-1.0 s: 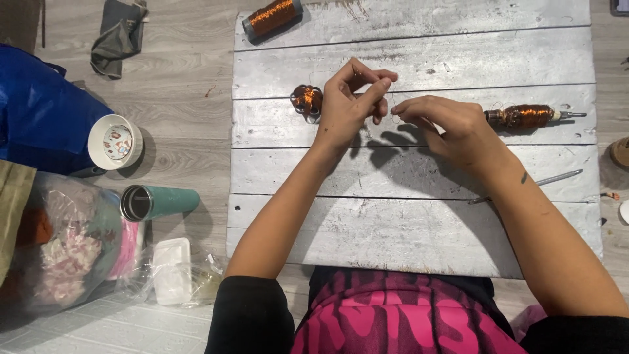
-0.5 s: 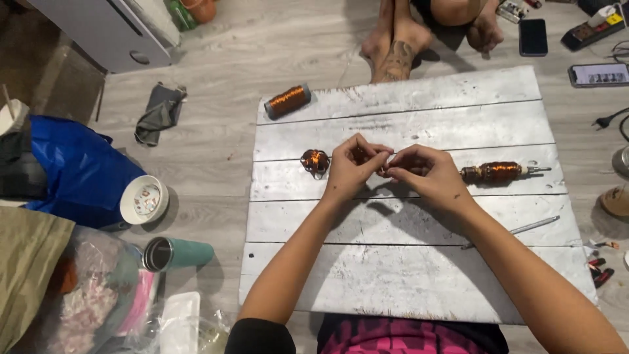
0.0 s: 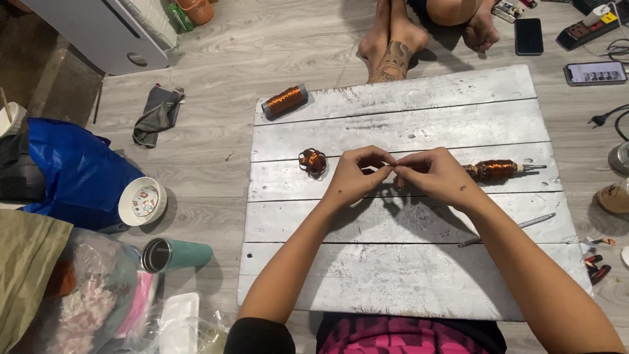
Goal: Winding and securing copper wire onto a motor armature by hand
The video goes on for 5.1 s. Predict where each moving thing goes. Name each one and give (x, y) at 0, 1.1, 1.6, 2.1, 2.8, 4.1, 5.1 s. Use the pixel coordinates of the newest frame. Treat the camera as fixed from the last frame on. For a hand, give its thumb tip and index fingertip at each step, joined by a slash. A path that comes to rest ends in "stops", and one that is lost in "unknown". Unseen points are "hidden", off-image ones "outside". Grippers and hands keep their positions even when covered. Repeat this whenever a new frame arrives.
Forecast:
short thin piece of copper wire: (394, 166) (392, 170) (394, 176) (407, 170) (398, 163) (394, 167) (397, 154)
left hand: (393, 168)/(394, 161) (385, 163)/(385, 164) (375, 157)/(376, 156) (396, 176)/(413, 155) (395, 171)/(396, 161) (392, 165)/(390, 162) (391, 160)/(392, 157)
right hand: (396, 173)/(390, 171) (397, 172)/(394, 174) (398, 173)/(395, 175) (399, 170)/(401, 174) (407, 167)/(401, 161) (405, 166)/(397, 164) (412, 156)/(406, 151)

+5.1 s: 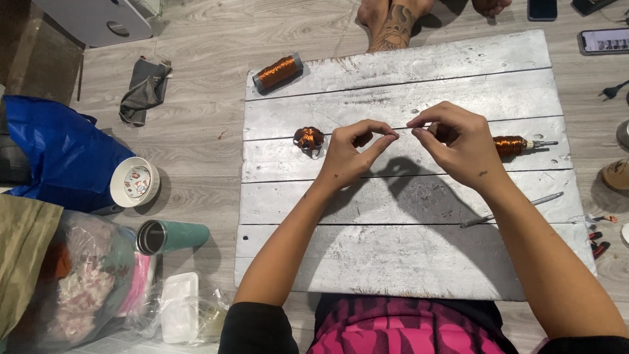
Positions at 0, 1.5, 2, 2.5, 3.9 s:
right hand: (417, 130)/(411, 125) (404, 143)/(407, 140) (405, 143)/(408, 141) (399, 144)/(404, 141) (405, 135)/(405, 131)

